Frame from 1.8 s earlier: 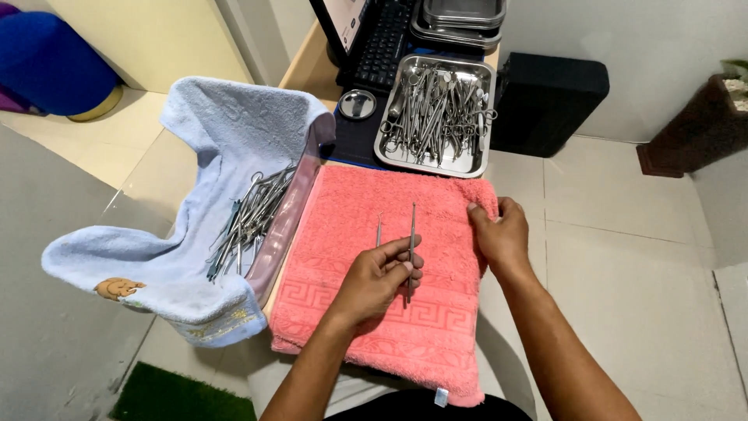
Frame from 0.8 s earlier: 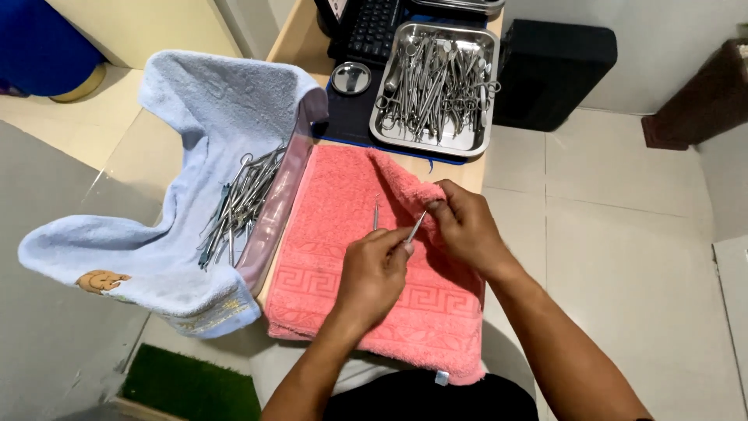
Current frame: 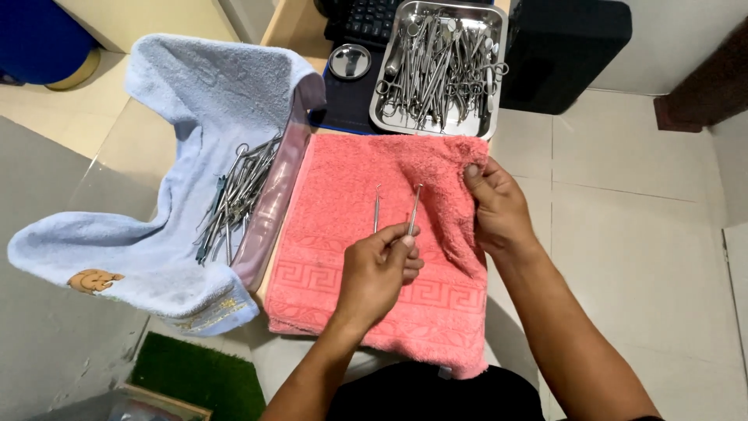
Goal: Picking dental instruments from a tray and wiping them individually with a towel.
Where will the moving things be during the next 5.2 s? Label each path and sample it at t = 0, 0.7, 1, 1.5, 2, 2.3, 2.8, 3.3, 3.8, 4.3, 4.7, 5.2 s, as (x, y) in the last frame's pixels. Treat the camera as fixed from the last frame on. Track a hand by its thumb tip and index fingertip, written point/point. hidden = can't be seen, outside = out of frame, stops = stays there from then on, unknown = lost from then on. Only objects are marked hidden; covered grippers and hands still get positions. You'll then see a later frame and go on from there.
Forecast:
steel dental curette with spoon tip: (411, 227) (430, 232) (431, 247) (429, 253) (433, 269) (432, 270) (417, 240) (418, 188) (362, 176) (420, 218) (452, 120) (439, 53)
left hand: (411, 241)/(418, 234) (433, 246)/(437, 229) (439, 259)/(437, 242) (440, 266)/(433, 247) (441, 281)/(437, 265) (438, 275)/(439, 264) (418, 241)/(428, 233) (415, 192)/(424, 185) (359, 171)/(361, 166) (422, 229)/(421, 226) (356, 224)/(352, 223) (349, 217)/(345, 219)
right hand: (468, 167)/(456, 155) (462, 184)/(448, 179) (463, 188)/(448, 179) (466, 186)/(451, 179) (463, 185)/(448, 171) (463, 185)/(449, 170) (473, 183)/(459, 177) (419, 222)/(410, 221) (485, 175)/(487, 166) (426, 209)/(420, 213) (456, 100)/(454, 107) (429, 33)/(435, 40)

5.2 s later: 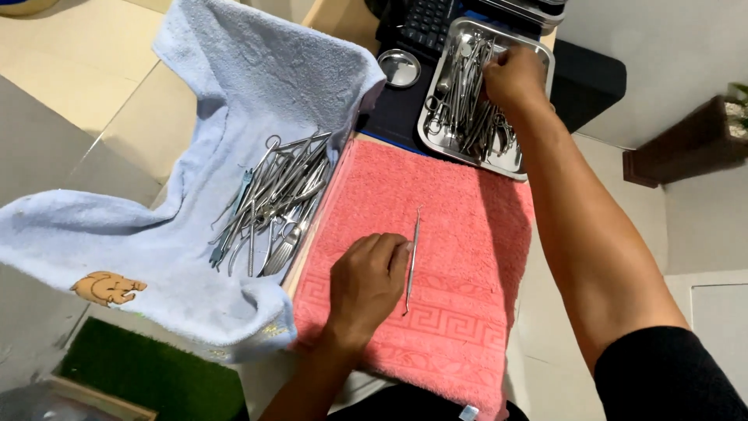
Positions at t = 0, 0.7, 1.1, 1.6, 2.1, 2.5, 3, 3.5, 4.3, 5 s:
pink towel: (418, 271) (418, 271) (418, 279) (420, 291) (413, 284) (415, 282) (414, 289) (418, 290) (409, 288) (416, 293)
thin double-ended dental scaler: (413, 263) (413, 262) (404, 253) (451, 249) (448, 265) (439, 261) (450, 269) (447, 288) (458, 270) (472, 248)
left hand: (408, 246)/(401, 246) (421, 254)/(404, 255) (420, 266)/(405, 259) (466, 266)/(464, 251) (458, 280)/(458, 271) (451, 280)/(448, 266) (466, 283)/(460, 269) (473, 277)/(471, 276) (479, 270)/(471, 262) (484, 256)/(482, 246)
right hand: (485, 61)/(489, 68) (562, 168)/(567, 169) (519, 224)/(526, 222) (516, 235)/(497, 211) (487, 228)/(476, 221) (514, 223)/(498, 213) (495, 246)/(489, 232) (488, 248)/(493, 232) (475, 247)/(463, 242) (487, 244)/(476, 236)

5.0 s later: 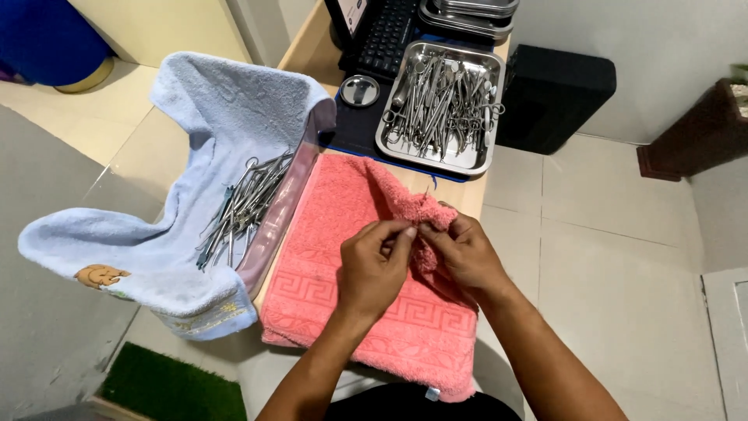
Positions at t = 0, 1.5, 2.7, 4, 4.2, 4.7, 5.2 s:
pink towel: (369, 276) (375, 275) (370, 274) (366, 260) (366, 260) (375, 270) (376, 275)
thin double-ended dental scaler: (417, 232) (383, 211) (346, 210) (437, 95) hidden hidden hidden
left hand: (411, 232)/(412, 224) (388, 212)/(383, 205) (343, 212)/(338, 203) (399, 256)/(374, 208) (400, 258)/(377, 208) (457, 252)/(430, 215) (468, 256)/(435, 231)
right hand: (425, 225)/(415, 219) (429, 224)/(415, 218) (431, 215)/(424, 217) (424, 99)/(432, 96) (429, 105)/(440, 109) (470, 201)/(478, 205) (472, 194)/(485, 163)

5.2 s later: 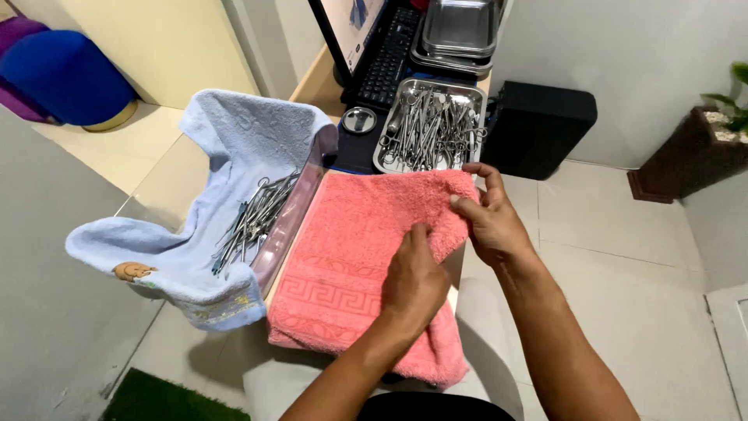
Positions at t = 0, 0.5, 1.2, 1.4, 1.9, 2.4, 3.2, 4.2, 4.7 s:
pink towel: (368, 269) (432, 267) (383, 285) (379, 280) (377, 271) stops
left hand: (452, 253)/(422, 233) (378, 377)/(393, 304) (378, 297)/(359, 261) (334, 297)/(300, 270) (388, 236)/(366, 196) (386, 241)/(372, 207) (356, 285)/(334, 239) (257, 266)/(266, 263) (245, 214)/(242, 204)
right hand: (453, 198)/(463, 171) (529, 122)/(517, 101) (353, 221)/(352, 195) (351, 214)/(346, 189) (403, 253)/(435, 217) (389, 249)/(409, 213) (374, 260)/(391, 224) (247, 184)/(242, 173) (258, 204)/(253, 200)

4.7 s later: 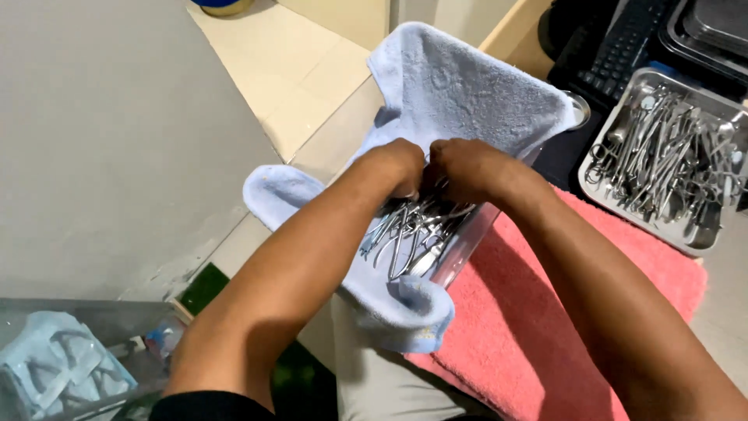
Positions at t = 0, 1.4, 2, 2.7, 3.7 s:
steel dental pliers: hidden (436, 149) (589, 256) (561, 300) (561, 300)
pair of slim steel dental probes: hidden (466, 182) (654, 279) (616, 331) (597, 328)
slim steel dental pick: hidden hidden hidden (399, 237) (467, 182)
left hand: (409, 195)/(403, 180) (377, 190)/(367, 184) (411, 220)/(383, 220) (409, 245)/(386, 236) (493, 154)/(485, 137)
right hand: (440, 197)/(430, 187) (491, 135)/(477, 125) (642, 279)/(644, 273) (613, 311)/(628, 316) (598, 323)/(616, 299)

